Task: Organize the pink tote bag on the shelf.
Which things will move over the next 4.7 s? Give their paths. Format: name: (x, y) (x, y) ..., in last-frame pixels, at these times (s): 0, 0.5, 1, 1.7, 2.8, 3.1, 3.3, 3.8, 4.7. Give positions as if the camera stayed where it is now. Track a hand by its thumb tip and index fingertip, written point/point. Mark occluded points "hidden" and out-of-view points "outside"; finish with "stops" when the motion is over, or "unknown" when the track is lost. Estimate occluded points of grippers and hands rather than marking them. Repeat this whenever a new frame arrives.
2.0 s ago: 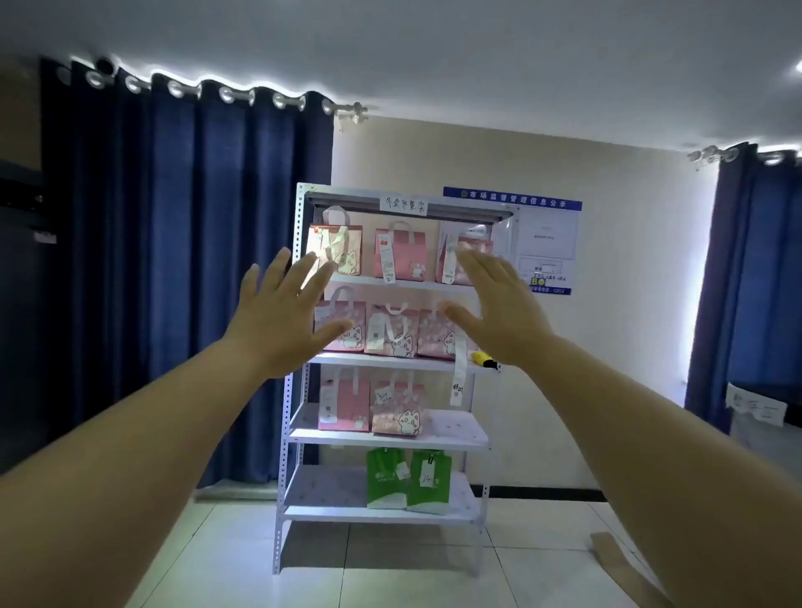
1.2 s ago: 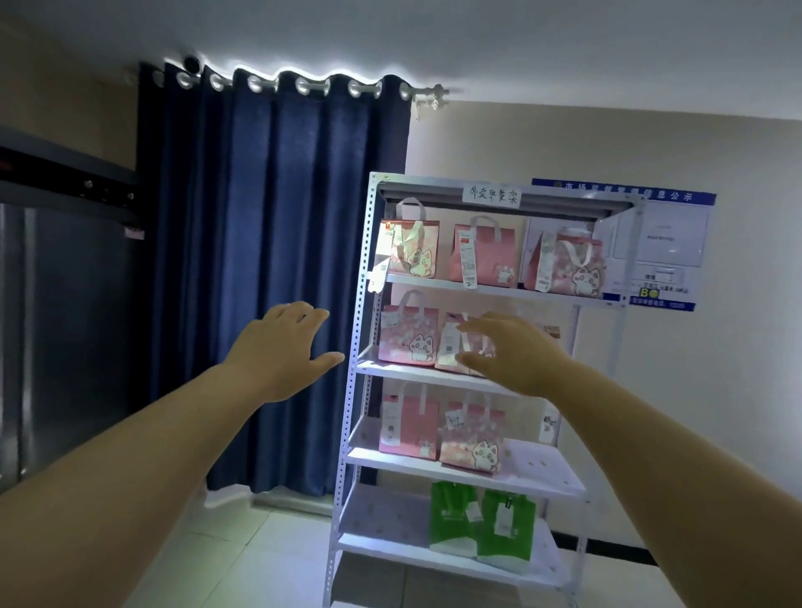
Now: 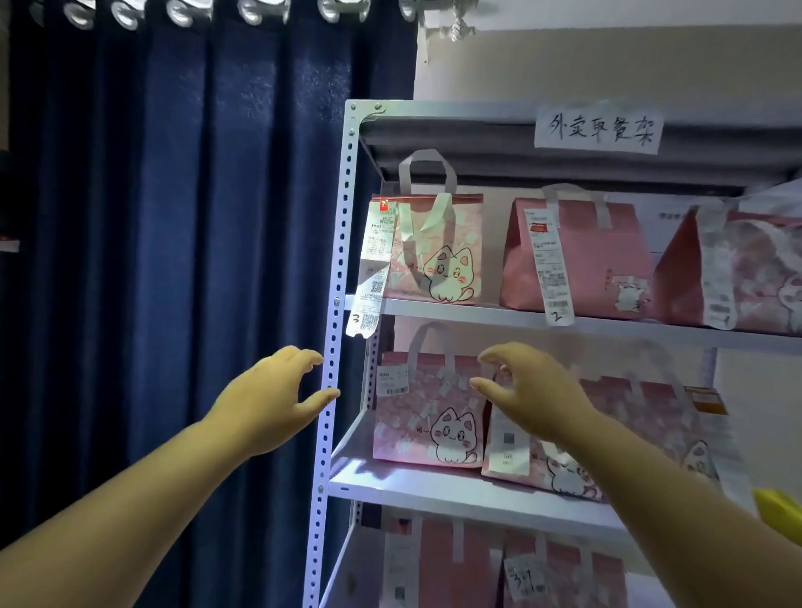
pink cat tote bag with receipt marked 1: (739, 271) (739, 271) (739, 271) (739, 271) (739, 271) (739, 271) (739, 271) (739, 271) (759, 276)
left hand: (338, 385)/(324, 353) (365, 297)/(362, 272) (362, 284)/(361, 260) (386, 274)/(383, 264) (535, 294)/(522, 262) (528, 292)/(515, 265) (527, 290)/(519, 268) (588, 289)/(589, 276) (728, 311)/(710, 280)
right hand: (468, 379)/(474, 357) (453, 305)/(469, 277) (455, 297)/(475, 269) (470, 285)/(480, 264) (610, 291)/(642, 265) (611, 293)/(641, 264) (618, 291)/(645, 266) (646, 299)/(650, 285) (801, 317)/outside

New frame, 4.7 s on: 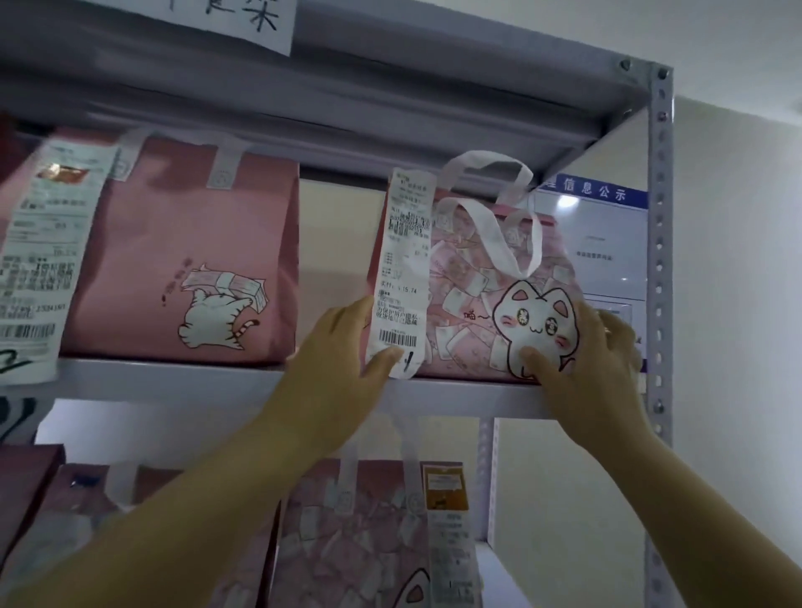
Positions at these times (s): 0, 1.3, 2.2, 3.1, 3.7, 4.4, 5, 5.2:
pink cat tote bag with JB022 label: (25, 489) (25, 489) (25, 489) outside outside outside stops
pink cat tote bag with receipt 046: (138, 527) (138, 527) (138, 527) (138, 527) (138, 527) (138, 527) (149, 583) (152, 580)
left hand: (398, 340)/(380, 284) (237, 468)/(238, 409) outside outside outside outside outside/(0, 583) outside
right hand: (525, 350)/(577, 297) (368, 413)/(379, 373) outside outside outside outside outside/(255, 587) outside/(256, 587)

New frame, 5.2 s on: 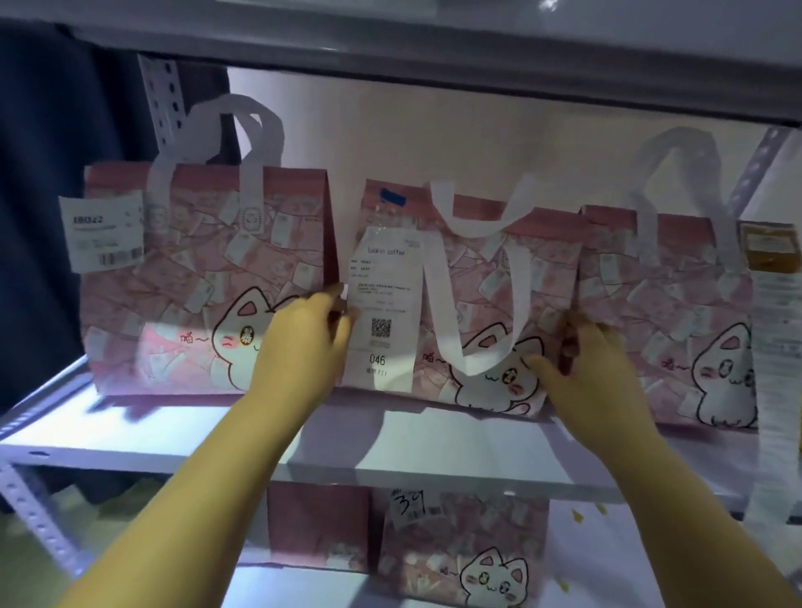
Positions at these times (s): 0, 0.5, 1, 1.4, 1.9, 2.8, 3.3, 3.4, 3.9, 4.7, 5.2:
pink cat tote bag with long orange-topped receipt: (677, 320) (677, 320) (677, 320) (677, 320) (677, 320) (680, 319) (698, 318) (698, 317) (762, 348) hidden hidden
left hand: (347, 306)/(345, 281) (348, 307)/(347, 282) (425, 340)/(421, 329) (564, 390)/(558, 383) (625, 390)/(599, 348) (622, 385)/(586, 348) (614, 379)/(594, 358) (615, 378)/(596, 357) (670, 402)/(645, 363) outside unknown
right hand: (530, 353)/(562, 318) (534, 353)/(558, 328) (586, 393)/(594, 379) (720, 438)/(726, 434) (788, 401)/outside (782, 380)/(772, 382) outside outside outside unknown

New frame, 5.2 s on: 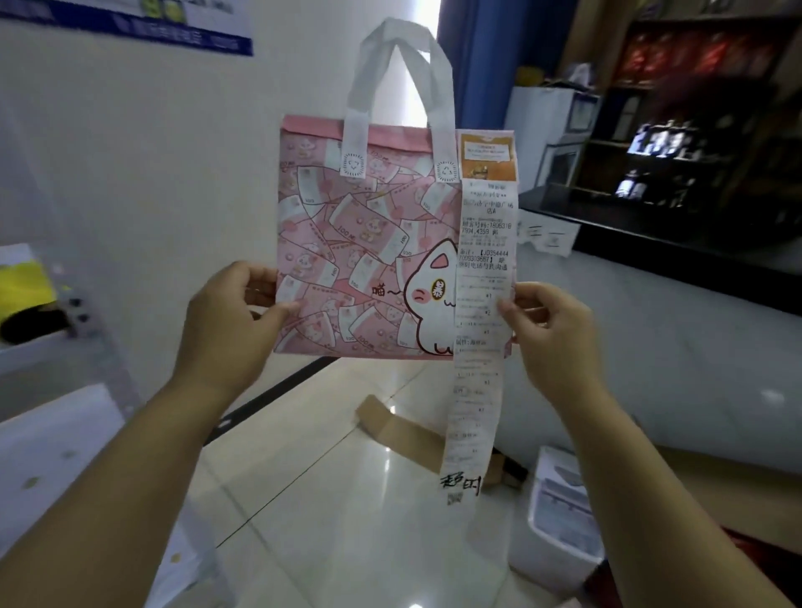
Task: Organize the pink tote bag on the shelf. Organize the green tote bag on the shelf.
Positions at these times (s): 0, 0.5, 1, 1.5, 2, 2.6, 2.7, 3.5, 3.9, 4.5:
pink cat tote bag with long orange-topped receipt: (391, 238) (489, 206) (506, 157) (559, 145) (564, 153) (559, 153) (559, 153) (559, 153) (559, 153) hidden
left hand: (299, 300)/(285, 282) (425, 242)/(420, 228) (460, 189)/(455, 179) (516, 176)/(511, 167) (522, 184)/(520, 174) (522, 179)/(517, 168) (516, 178)/(513, 169) (412, 234)/(409, 231) (357, 281)/(353, 278) (89, 469)/(82, 466)
right hand: (501, 299)/(499, 292) (559, 252)/(557, 244) (560, 201)/(557, 193) (603, 181)/(603, 174) (599, 188)/(600, 183) (603, 179)/(608, 174) (598, 180)/(604, 176) (471, 231)/(475, 230) (403, 268)/(404, 265) (190, 402)/(196, 394)

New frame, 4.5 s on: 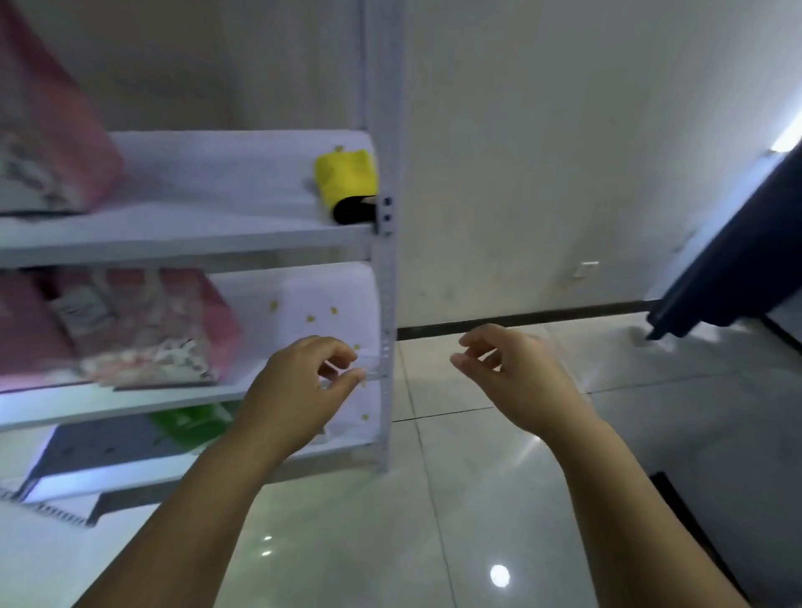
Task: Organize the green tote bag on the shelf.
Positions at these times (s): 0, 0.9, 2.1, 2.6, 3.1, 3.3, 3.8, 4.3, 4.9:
plain pink tote bag with coffee receipt: (28, 332) (28, 332) (21, 328) (5, 328) outside stops
pink cat tote bag with label marked 3-9: (144, 326) (144, 326) (144, 326) (144, 326) (144, 326) (144, 326) (158, 318) (180, 315) (200, 321)
left hand: (363, 371)/(359, 365) outside outside outside outside outside (73, 384)/(63, 353) (93, 375)/(87, 355) (62, 415)/(59, 391)
right hand: (454, 352)/(458, 343) outside (40, 372)/(73, 362) (42, 374)/(76, 353) (22, 379)/(36, 367) (48, 389)/(59, 380) (171, 369)/(195, 352) (184, 364)/(196, 344) (156, 390)/(179, 370)

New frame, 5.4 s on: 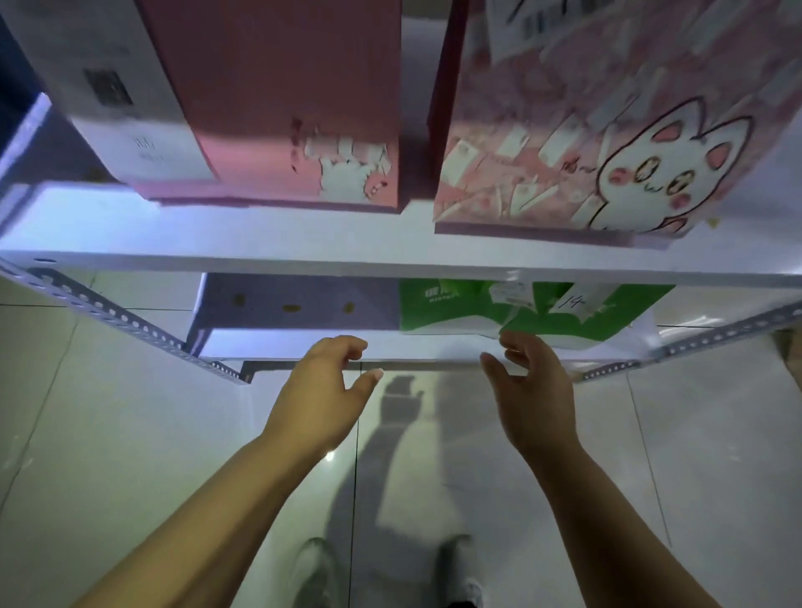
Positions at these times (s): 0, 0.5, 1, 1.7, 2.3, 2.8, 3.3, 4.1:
green pizza tote bag with JB022 label: (464, 307) (464, 307) (456, 267) (461, 303) stops
left hand: (375, 365)/(365, 343) (409, 338)/(397, 318) (406, 313)/(407, 304) (416, 327)/(398, 312) (531, 353)/(525, 318) (531, 346)/(516, 311) (534, 355)/(530, 329) (648, 362)/(640, 343)
right hand: (484, 354)/(500, 330) (488, 348)/(499, 332) (484, 323)/(502, 306) (499, 330)/(506, 319) (609, 342)/(620, 336) (601, 336)/(621, 322) (605, 342)/(616, 334) (677, 359)/(688, 353)

